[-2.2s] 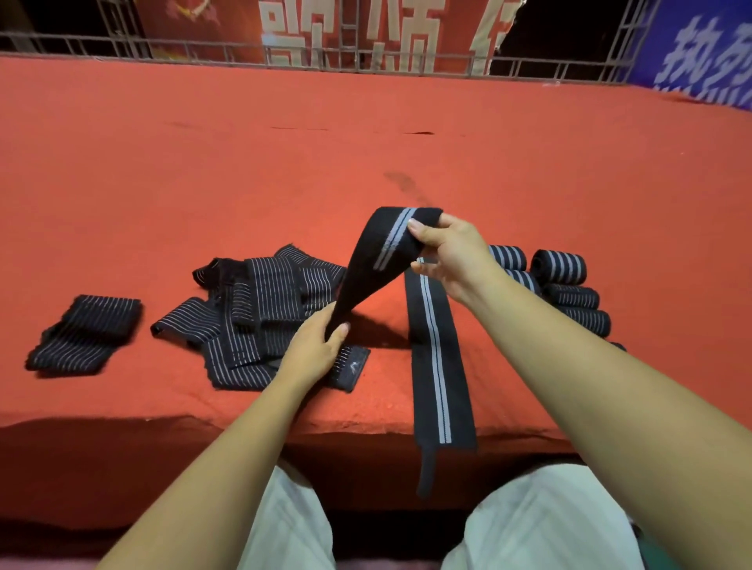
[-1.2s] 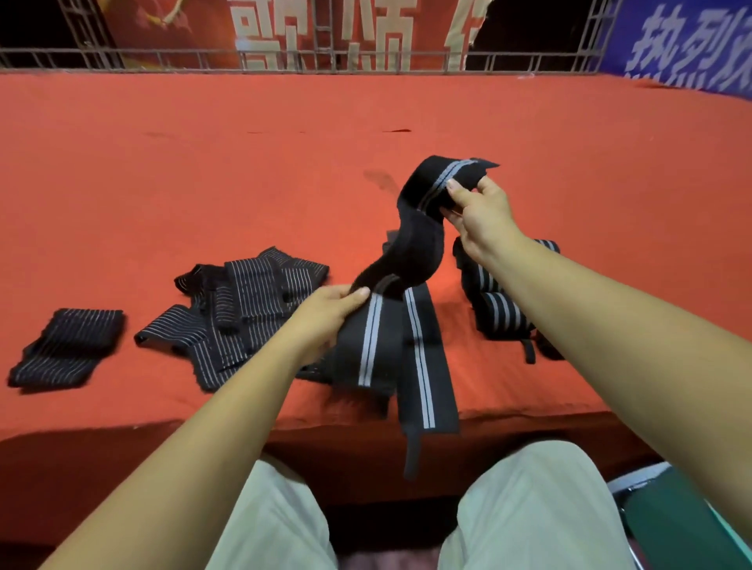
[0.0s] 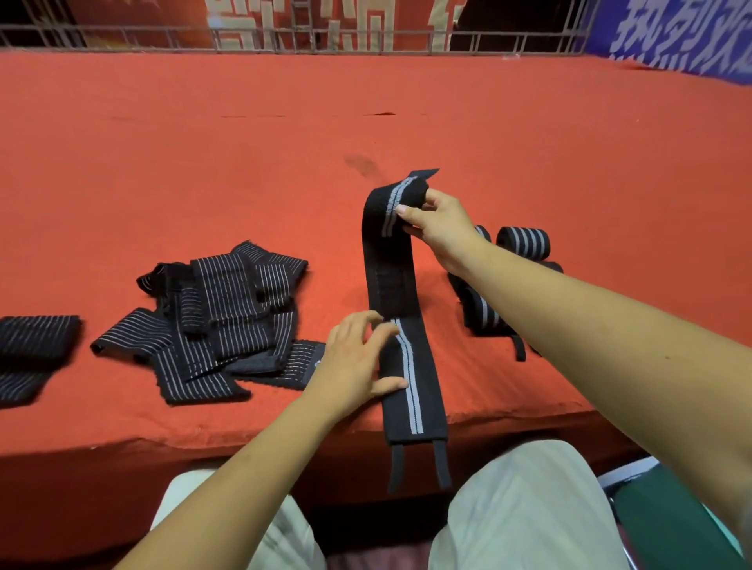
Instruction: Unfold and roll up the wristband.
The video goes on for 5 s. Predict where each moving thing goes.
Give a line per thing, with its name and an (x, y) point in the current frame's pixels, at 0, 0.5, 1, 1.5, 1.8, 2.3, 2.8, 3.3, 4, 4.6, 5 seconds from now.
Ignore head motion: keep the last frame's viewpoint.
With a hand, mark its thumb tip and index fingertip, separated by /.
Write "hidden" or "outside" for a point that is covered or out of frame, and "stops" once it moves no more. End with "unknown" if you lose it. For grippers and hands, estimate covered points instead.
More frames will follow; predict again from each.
black wrist wrap with double grey stripe: (394, 288) (394, 294) (401, 317) (400, 307) (392, 291) (393, 310) (406, 298) (392, 331) (417, 318) (415, 299) (413, 304)
black wrist wrap with double grey stripe: hidden hidden hidden hidden hidden (403, 364) (411, 355) (412, 381) (419, 339) (417, 320) (414, 319)
left hand: (407, 382)/(389, 334) (410, 351)/(405, 335) (398, 345)/(400, 329) (395, 343)/(400, 329) (371, 325)/(389, 317) (357, 274)/(374, 273) (387, 259)/(401, 249) (377, 228)/(398, 239) (414, 266)/(424, 238) (411, 270)/(416, 258) (402, 249)/(407, 242)
right hand: (399, 211)/(396, 200) (396, 207)/(397, 197) (376, 225)/(390, 230) (376, 213)/(385, 208) (379, 196)/(388, 193) (415, 284)/(411, 294) (432, 258)/(421, 273) (398, 291)/(396, 291) (437, 262)/(419, 241) (434, 242)/(425, 191) (420, 268)/(408, 239)

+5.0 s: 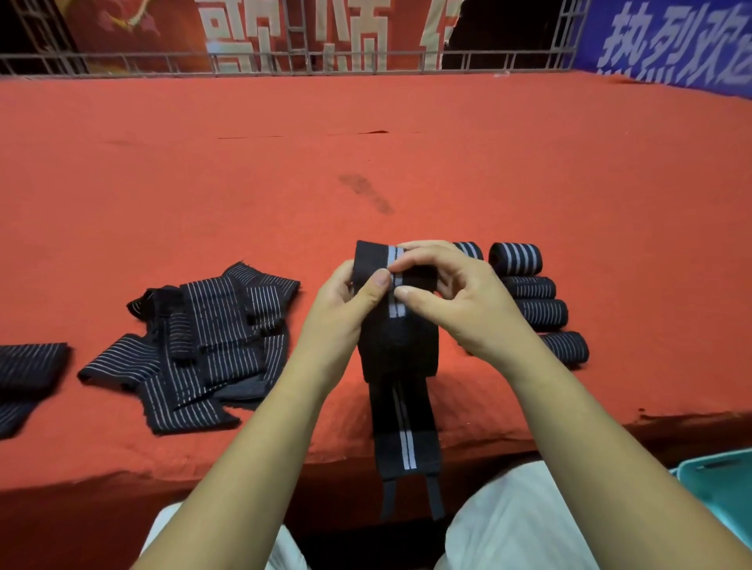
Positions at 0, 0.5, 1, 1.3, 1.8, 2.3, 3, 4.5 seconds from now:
black wrist wrap with double grey stripe: (398, 329) (396, 324) (394, 308) (395, 305) (397, 293) (398, 294) (400, 292) (500, 357)
black wrist wrap with double grey stripe: (398, 347) (395, 337) (394, 320) (396, 318) (398, 305) (398, 301) (401, 298) (497, 356)
left hand: (386, 274)/(392, 265) (390, 242)/(397, 257) (386, 275)/(377, 231) (385, 231)/(388, 251) (380, 289)/(370, 240) (379, 253)/(385, 246) (382, 305)/(373, 246) (483, 384)/(468, 320)
right hand: (404, 293)/(391, 264) (412, 286)/(413, 250) (406, 270)/(418, 216) (406, 283)/(418, 238) (412, 268)/(420, 231) (409, 294)/(422, 251) (417, 300)/(421, 237) (511, 368)/(524, 341)

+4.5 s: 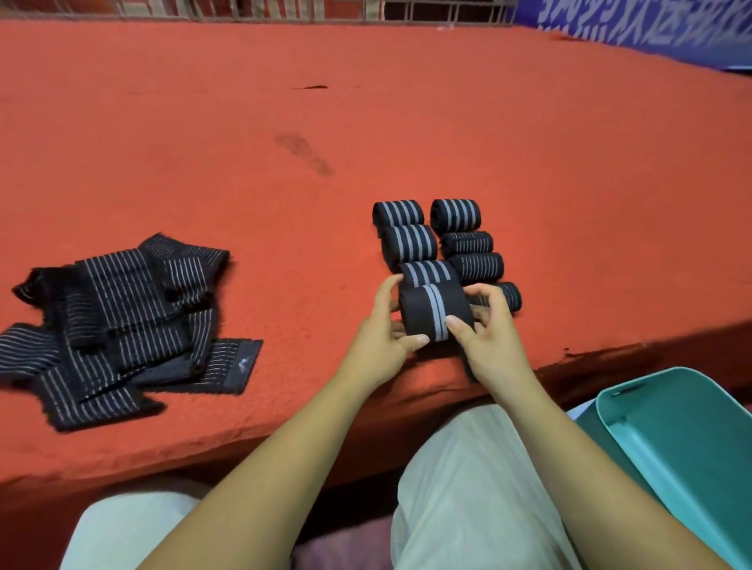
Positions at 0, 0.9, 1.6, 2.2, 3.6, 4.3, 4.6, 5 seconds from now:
black wrist wrap with double grey stripe: (435, 311) (407, 333) stops
black pinstriped wristband with logo tab: (221, 365) (221, 365) (171, 354) (235, 315) (315, 291) (318, 314) (326, 325) (314, 348)
left hand: (422, 340)/(405, 279) (217, 299)/(224, 289) (179, 342)/(162, 323) (173, 325)/(154, 308) (306, 375)/(313, 348) (312, 367)/(311, 336) (277, 345)/(278, 324) (179, 346)/(160, 326)
right hand: (448, 322)/(460, 294) (318, 292)/(312, 278) (220, 333)/(222, 330) (322, 265)/(341, 258) (352, 177)/(350, 173) (322, 224)/(322, 223) (304, 230)/(307, 223) (191, 318)/(207, 310)

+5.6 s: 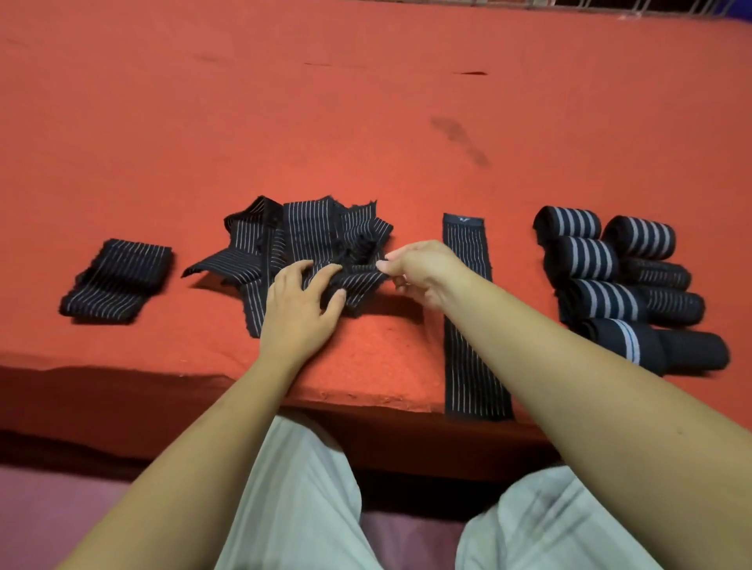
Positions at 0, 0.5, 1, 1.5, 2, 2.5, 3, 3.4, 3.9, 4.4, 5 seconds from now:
black pinstriped wristband with logo tab: (470, 347) (470, 347) (470, 347) (470, 347) (470, 347) hidden hidden hidden hidden hidden (483, 291)
black pinstriped wristband: (358, 276) (456, 246) (546, 266) (488, 253) (504, 258) (544, 272) (523, 289) (512, 281) (483, 293) (493, 278) (586, 339)
left hand: (337, 293)/(333, 270) (362, 282)/(345, 257) (410, 218)/(399, 225) (397, 255)/(372, 267) (423, 298)/(418, 288) (462, 367)/(445, 365) (467, 383)/(446, 293) (464, 384)/(470, 316) (463, 384)/(465, 318) (462, 378)/(462, 320) (455, 285)/(465, 296)
right hand: (379, 270)/(383, 264) (454, 238)/(465, 234) (465, 268)/(470, 264) (519, 201)/(511, 205) (548, 172)/(552, 169) (531, 152)/(535, 149) (519, 181)/(511, 173) (507, 179)/(502, 176) (482, 220)/(487, 219) (465, 207)/(480, 199) (518, 304)/(523, 289)

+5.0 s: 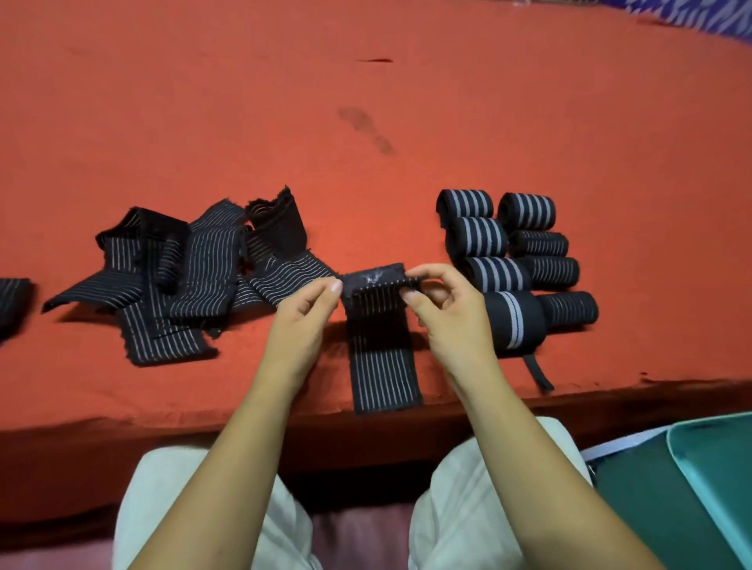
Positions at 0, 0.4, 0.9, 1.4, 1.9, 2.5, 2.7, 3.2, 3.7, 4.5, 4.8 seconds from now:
black pinstriped wristband with logo tab: (376, 284) (369, 264) (405, 321) (405, 332) (401, 327) (396, 328) (395, 326) (390, 319) stops
black pinstriped wristband: (381, 341) (387, 321) (403, 312) (402, 321) (396, 318) (393, 320) (392, 319) (387, 313) (389, 312) (390, 317) (390, 319)
left hand: (341, 283)/(358, 292) (332, 260)/(352, 272) (389, 267)/(403, 261) (395, 269)/(406, 263) (388, 271)/(397, 252) (398, 275)/(396, 272) (383, 276)/(385, 250) (371, 263)/(378, 244) (380, 260)/(387, 256) (382, 278)/(388, 247) (375, 257)/(388, 255)
right hand: (407, 293)/(408, 278) (440, 286)/(443, 281) (450, 257)/(454, 276) (437, 265)/(429, 259) (427, 269)/(428, 248) (423, 278)/(420, 264) (420, 259)/(413, 247) (410, 269)/(407, 245) (408, 272)/(402, 251) (407, 262)/(401, 238) (402, 289)/(398, 264)

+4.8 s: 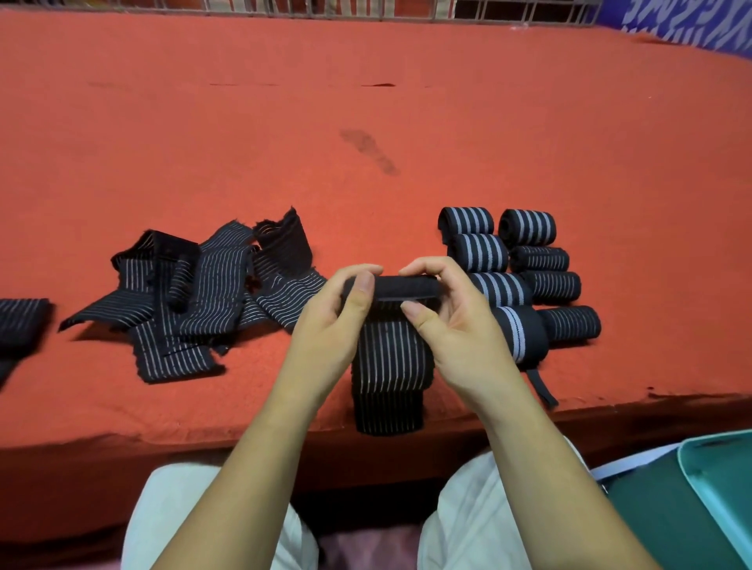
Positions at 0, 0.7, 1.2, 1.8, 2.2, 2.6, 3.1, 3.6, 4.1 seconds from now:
black pinstriped wristband with logo tab: (391, 335) (396, 329) (398, 324) (400, 312) (396, 289) (405, 228) (404, 216) (404, 225) (404, 225)
black pinstriped wristband: (391, 335) (396, 329) (398, 324) (400, 312) (396, 289) (405, 228) (404, 216) (404, 225) (404, 225)
black pinstriped wristband: (288, 277) (288, 277) (288, 277) (288, 277) (288, 277) (288, 277) (288, 277) (288, 277) (235, 246)
left hand: (374, 275)/(388, 272) (368, 272)/(381, 253) (383, 305)/(386, 261) (388, 304)/(390, 264) (378, 278)/(390, 279) (396, 244)/(398, 213) (395, 227)/(394, 208) (381, 215)/(375, 203) (285, 271)/(275, 250)
right hand: (402, 306)/(398, 282) (405, 310)/(401, 280) (394, 292)/(399, 272) (411, 280)/(407, 270) (402, 298)/(405, 269) (418, 241)/(421, 211) (417, 230)/(416, 207) (417, 206)/(416, 194) (307, 290)/(331, 283)

